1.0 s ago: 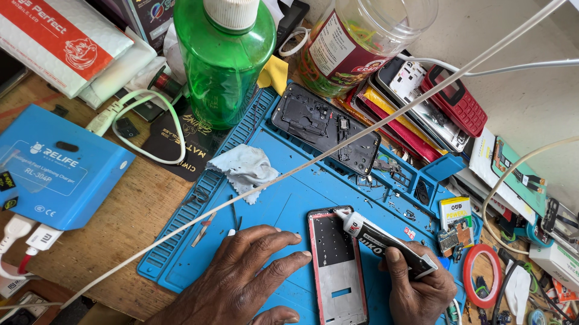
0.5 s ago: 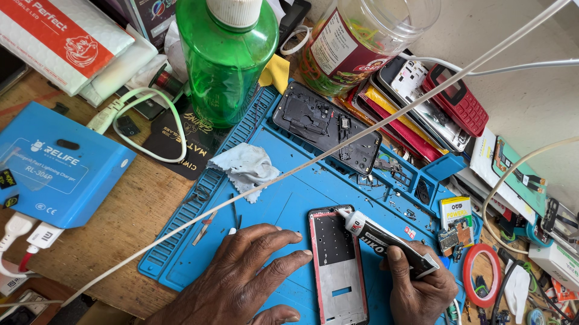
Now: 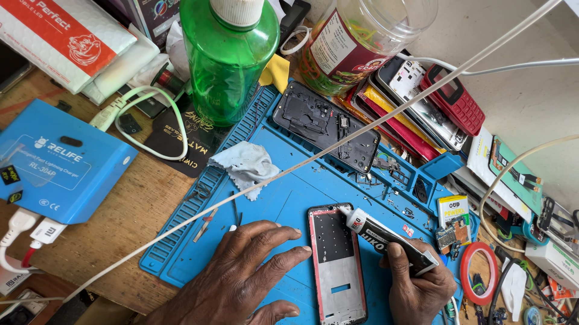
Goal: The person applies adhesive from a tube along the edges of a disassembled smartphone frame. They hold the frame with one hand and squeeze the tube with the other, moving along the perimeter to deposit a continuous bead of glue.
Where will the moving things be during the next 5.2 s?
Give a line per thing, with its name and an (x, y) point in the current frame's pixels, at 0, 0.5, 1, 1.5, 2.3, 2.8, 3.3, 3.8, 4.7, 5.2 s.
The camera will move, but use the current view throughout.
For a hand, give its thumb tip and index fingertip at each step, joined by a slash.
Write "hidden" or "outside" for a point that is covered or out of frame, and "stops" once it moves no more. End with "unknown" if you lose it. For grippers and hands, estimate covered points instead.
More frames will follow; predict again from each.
black and white adhesive tube: (389, 241) (391, 242) (439, 270) (145, 295) outside outside outside outside outside outside
small white tube cap: (233, 227) (233, 227) (233, 227) (233, 227) (248, 243) (286, 269) (297, 295) (286, 288) (289, 282) (266, 313)
left hand: (294, 314)/(301, 249) (295, 316)/(304, 252) outside/(309, 271) (134, 315)/(188, 256) outside/(209, 296) outside/(210, 318) outside/(222, 313) outside/(226, 313) outside/(228, 310) outside
right hand: (395, 243)/(394, 243) (397, 244)/(395, 246) (469, 284)/(448, 264) (300, 252)/(300, 237) (257, 248)/(255, 231) (289, 275)/(285, 250) (301, 299)/(284, 279) (291, 295)/(276, 277) (291, 298)/(276, 275) outside/(261, 305)

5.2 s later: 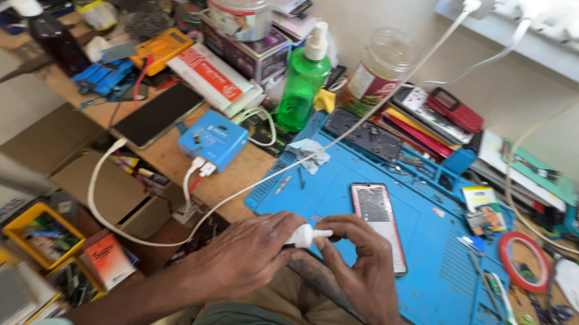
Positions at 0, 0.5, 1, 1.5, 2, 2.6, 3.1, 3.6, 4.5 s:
black and white adhesive tube: (297, 237) (302, 261) (319, 248) (311, 170) (289, 169) stops
small white tube cap: (322, 234) (325, 265) (339, 258) (327, 172) (327, 172) (328, 172) (328, 172) (328, 172) hidden
left hand: (299, 256)/(300, 227) (299, 279)/(303, 253) (305, 261)/(315, 236) (298, 181)/(316, 152) (338, 192)/(348, 182) (323, 228)/(328, 206) (312, 238)/(316, 214) (324, 216)/(328, 199) (350, 189)/(352, 180)
right hand: (317, 246)/(319, 227) (330, 265)/(333, 262) (354, 257)/(354, 254) (371, 224)/(371, 197) (380, 218)/(377, 195) (405, 225)/(393, 203) (367, 234)/(381, 195) (406, 216)/(400, 189) (389, 216)/(398, 183)

